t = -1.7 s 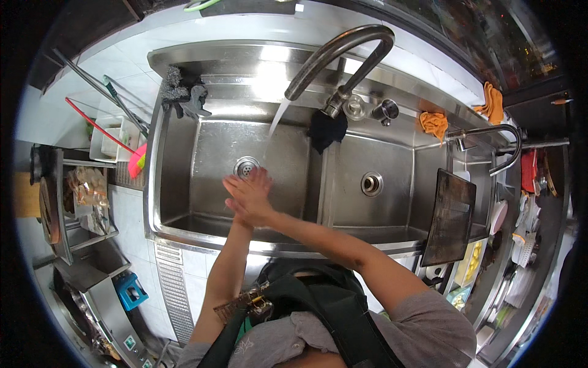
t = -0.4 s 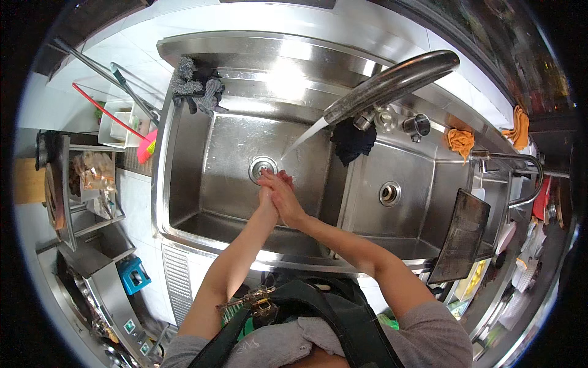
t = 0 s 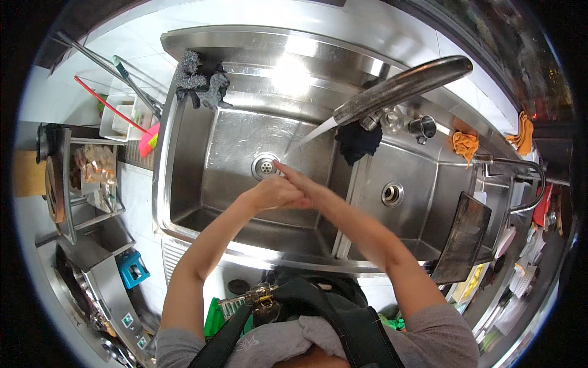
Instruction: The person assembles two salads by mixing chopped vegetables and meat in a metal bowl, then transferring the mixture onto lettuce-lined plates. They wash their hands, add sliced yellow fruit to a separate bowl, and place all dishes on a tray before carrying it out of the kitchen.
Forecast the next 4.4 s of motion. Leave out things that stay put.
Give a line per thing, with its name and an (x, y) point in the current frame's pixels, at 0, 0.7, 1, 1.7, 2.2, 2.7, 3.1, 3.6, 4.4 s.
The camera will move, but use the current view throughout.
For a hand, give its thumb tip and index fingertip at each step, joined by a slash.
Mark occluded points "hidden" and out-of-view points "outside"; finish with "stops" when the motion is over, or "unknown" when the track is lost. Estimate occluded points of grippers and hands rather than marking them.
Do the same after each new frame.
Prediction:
left hand: (301, 191)/(296, 194) (309, 198)/(305, 197) (283, 162)/(299, 166) (299, 127)/(303, 128) (295, 134)/(302, 136) (300, 152)/(300, 145) (284, 143)/(296, 141) (293, 131)/(307, 134) (317, 163)/(313, 163)
right hand: (279, 157)/(272, 181) (268, 177)/(275, 194) (268, 141)/(261, 139) (268, 135)/(282, 126) (272, 150)/(271, 142) (284, 132)/(269, 142) (279, 117)/(271, 114) (275, 131)/(280, 134) (270, 164)/(274, 160)

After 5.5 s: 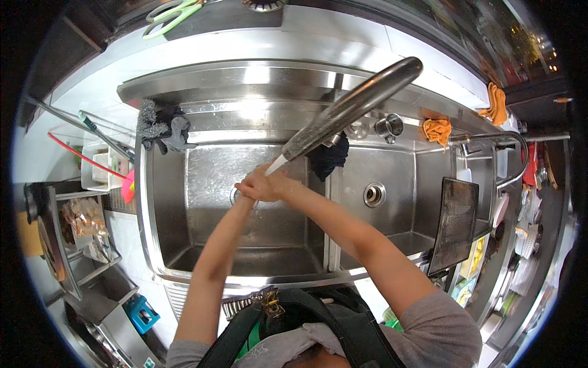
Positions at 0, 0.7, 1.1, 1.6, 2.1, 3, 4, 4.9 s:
left hand: (288, 180)/(289, 176) (258, 155)/(273, 154) (259, 141)/(263, 144) (293, 195)/(284, 188) (254, 160)/(256, 150) (247, 220)/(243, 210) (374, 275)/(374, 266) (412, 294)/(415, 287)
right hand: (237, 186)/(250, 188) (243, 164)/(239, 173) (257, 158)/(257, 160) (234, 184)/(247, 189) (260, 146)/(246, 144) (296, 152)/(291, 144) (386, 322)/(377, 322) (323, 344)/(316, 340)

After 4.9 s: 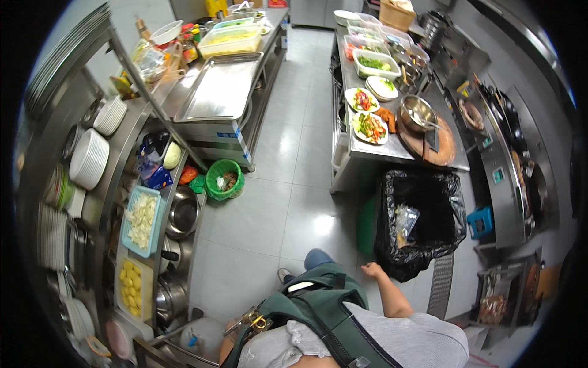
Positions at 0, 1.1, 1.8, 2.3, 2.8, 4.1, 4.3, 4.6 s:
white plate of salad with red onion: (362, 100) (362, 100) (356, 103) (320, 94) (230, 96) (204, 109) stops
white plate of meat salad: (370, 128) (367, 133) (368, 137) (359, 121) (289, 73) (217, 87) stops
left hand: (238, 308)/(232, 310) (331, 100)/(331, 104) (336, 109)/(337, 108) (299, 108)/(299, 108) (226, 121)/(226, 121) (235, 109)/(233, 114) (222, 100)/(220, 104) (183, 125)/(187, 126)
right hand: (360, 268)/(364, 269) (380, 158)/(381, 160) (381, 161)/(381, 162) (378, 139)/(377, 140) (313, 77)/(311, 80) (259, 38)/(257, 43) (263, 30)/(260, 35) (271, 29)/(268, 34)

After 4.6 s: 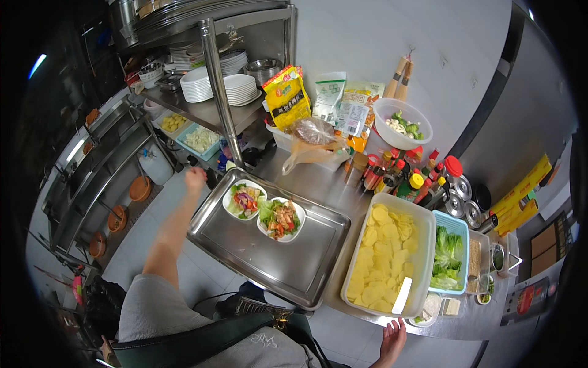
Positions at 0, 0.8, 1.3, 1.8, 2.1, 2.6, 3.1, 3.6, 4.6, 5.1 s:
round white plate: (197, 75) (200, 73) (201, 74) (202, 74) (204, 75) (204, 75) (204, 76) (205, 76) (185, 59) (188, 58)
left hand: (199, 167)/(203, 172) (189, 85)/(189, 92) (188, 85)/(184, 92) (188, 84)/(183, 90) (189, 87)/(185, 92) (188, 82)/(183, 89) (186, 85)/(184, 89) (188, 86)/(183, 90) (181, 57)/(180, 61) (182, 67)/(175, 70)
right hand: (405, 326)/(401, 318) (364, 272)/(363, 273) (357, 275)/(355, 276) (352, 279)/(351, 280) (350, 281)/(348, 282) (347, 283)/(345, 285) (344, 287)/(342, 288) (342, 296)/(340, 297) unknown

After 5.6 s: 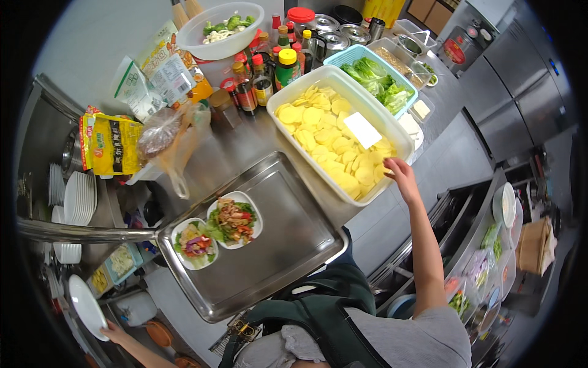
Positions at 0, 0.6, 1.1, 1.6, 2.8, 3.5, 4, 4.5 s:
round white plate: (88, 307) (203, 336) (266, 314) (305, 286) (310, 216) (312, 216) (314, 218) (314, 209)
handful of yellow slices: hidden hidden (281, 126) (286, 125) (328, 115) (330, 117) (330, 119) (336, 118)
left hand: (101, 327)/(100, 322) outside/(222, 361) (300, 344)/(284, 339) (339, 315)/(321, 311) (317, 255)/(309, 248) (317, 256)/(311, 248) (320, 256)/(313, 249) (317, 244)/(311, 237)
right hand: (391, 161)/(385, 161) (310, 113)/(312, 111) (281, 116)/(289, 115) (283, 117)/(278, 125) (326, 101)/(313, 106) (327, 104)/(312, 107) stops

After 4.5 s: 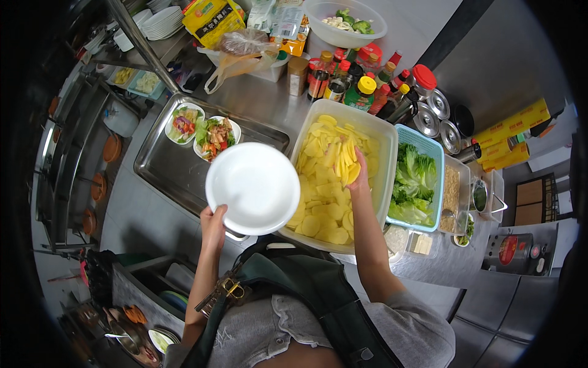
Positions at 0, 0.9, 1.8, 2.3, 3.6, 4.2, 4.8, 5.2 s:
round white plate: (253, 189) (272, 196) (234, 199) (241, 198) (261, 193) (279, 200) (270, 200) (245, 199)
handful of yellow slices: (348, 163) (269, 200) (232, 204) (239, 202) (256, 196) (266, 201) (258, 200) (236, 199)
handful of yellow slices: hidden hidden (329, 198) (342, 189) (348, 186) (286, 208) (279, 204) (255, 200)
left hand: (224, 206)/(229, 200) (240, 212)/(244, 205) (210, 224)/(211, 215) (215, 222)/(218, 213) (234, 213)/(236, 205) (249, 217)/(254, 209) (243, 220)/(246, 212) (225, 222)/(226, 214)
right hand: (355, 147)/(342, 141) (325, 154)/(320, 149) (311, 197)/(321, 187) (340, 174)/(335, 170) (348, 166)/(338, 163) (294, 191)/(286, 174) (299, 199)/(294, 182) (325, 194)/(323, 183)

